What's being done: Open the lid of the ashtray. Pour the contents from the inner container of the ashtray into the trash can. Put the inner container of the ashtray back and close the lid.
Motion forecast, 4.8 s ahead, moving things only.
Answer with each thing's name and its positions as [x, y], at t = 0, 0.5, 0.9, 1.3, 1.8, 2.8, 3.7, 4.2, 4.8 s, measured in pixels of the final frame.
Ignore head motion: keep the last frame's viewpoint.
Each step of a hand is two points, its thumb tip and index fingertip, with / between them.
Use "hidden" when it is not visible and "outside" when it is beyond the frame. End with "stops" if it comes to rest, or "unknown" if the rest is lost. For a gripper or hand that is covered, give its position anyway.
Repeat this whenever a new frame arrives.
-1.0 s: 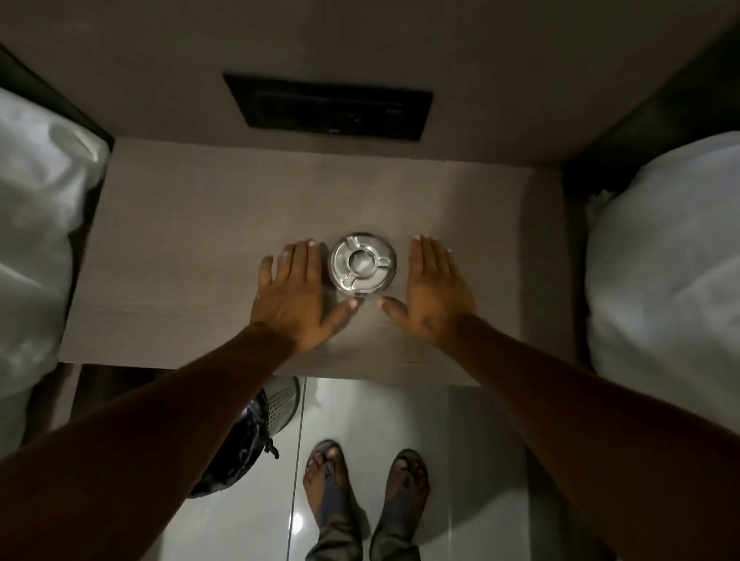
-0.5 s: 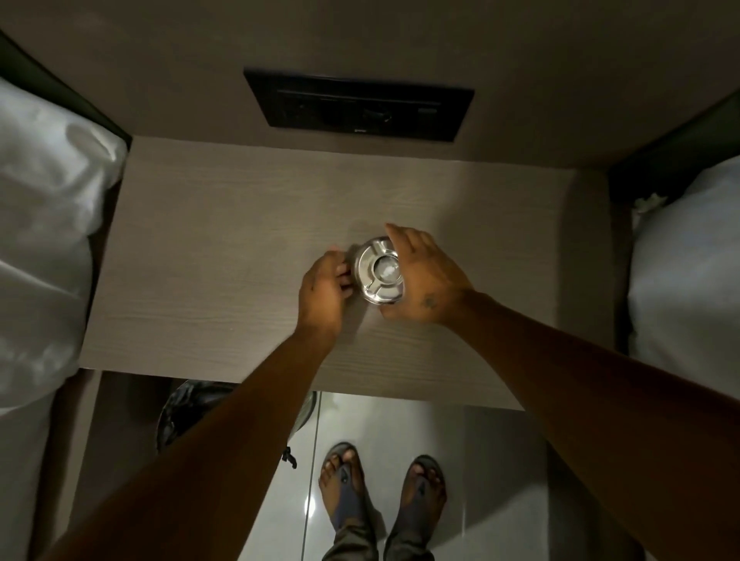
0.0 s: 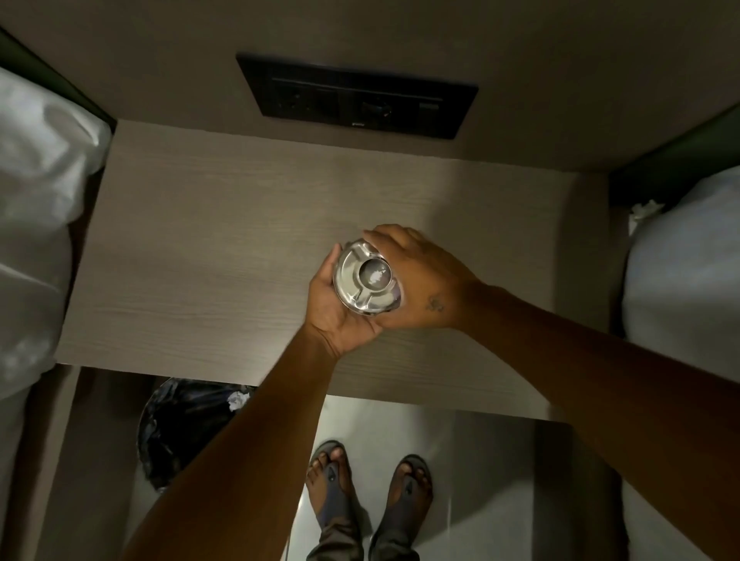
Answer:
round steel ashtray bowl: [368, 279] [355, 281] [292, 300] [250, 333] [195, 422] [239, 412] [305, 300] [312, 298] [361, 289]
left hand: [349, 245]/[390, 256] [333, 247]/[381, 263] [263, 268]/[325, 279] [216, 313]/[277, 314] [213, 398]/[183, 416] [224, 385]/[231, 387] [264, 268]/[340, 275] [278, 265]/[344, 275] [341, 256]/[391, 261]
right hand: [370, 320]/[367, 231] [368, 315]/[374, 219] [371, 310]/[392, 238] [376, 318]/[425, 252] [387, 318]/[437, 260] [387, 318]/[436, 260] [369, 313]/[392, 228] [365, 316]/[382, 228] [366, 339]/[366, 246]

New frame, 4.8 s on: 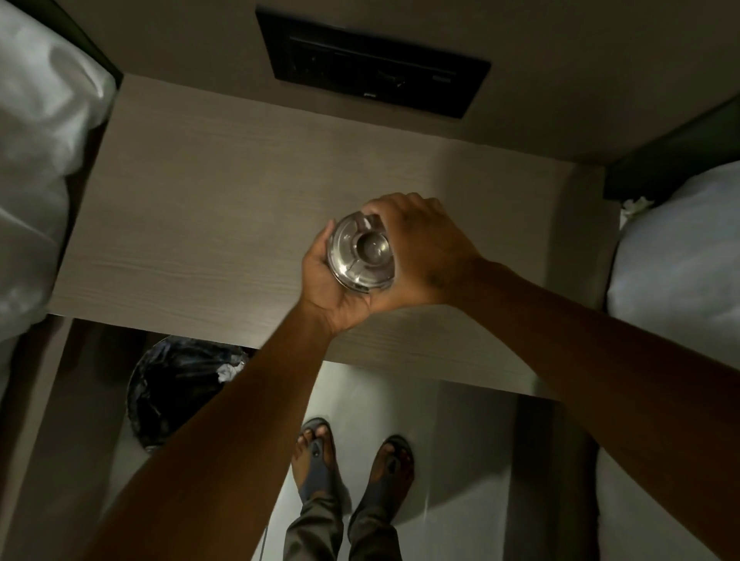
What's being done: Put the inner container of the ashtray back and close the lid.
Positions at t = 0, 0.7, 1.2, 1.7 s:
round steel ashtray lid with center hole: [367, 249] [363, 231] [375, 238] [387, 237]
round steel ashtray bowl: [362, 256] [360, 235] [374, 241] [387, 240]
left hand: [345, 222]/[392, 232] [343, 211]/[390, 213] [360, 215]/[406, 223] [357, 226]/[378, 227]
right hand: [365, 303]/[370, 213] [347, 278]/[378, 199] [355, 275]/[398, 217] [368, 279]/[407, 216]

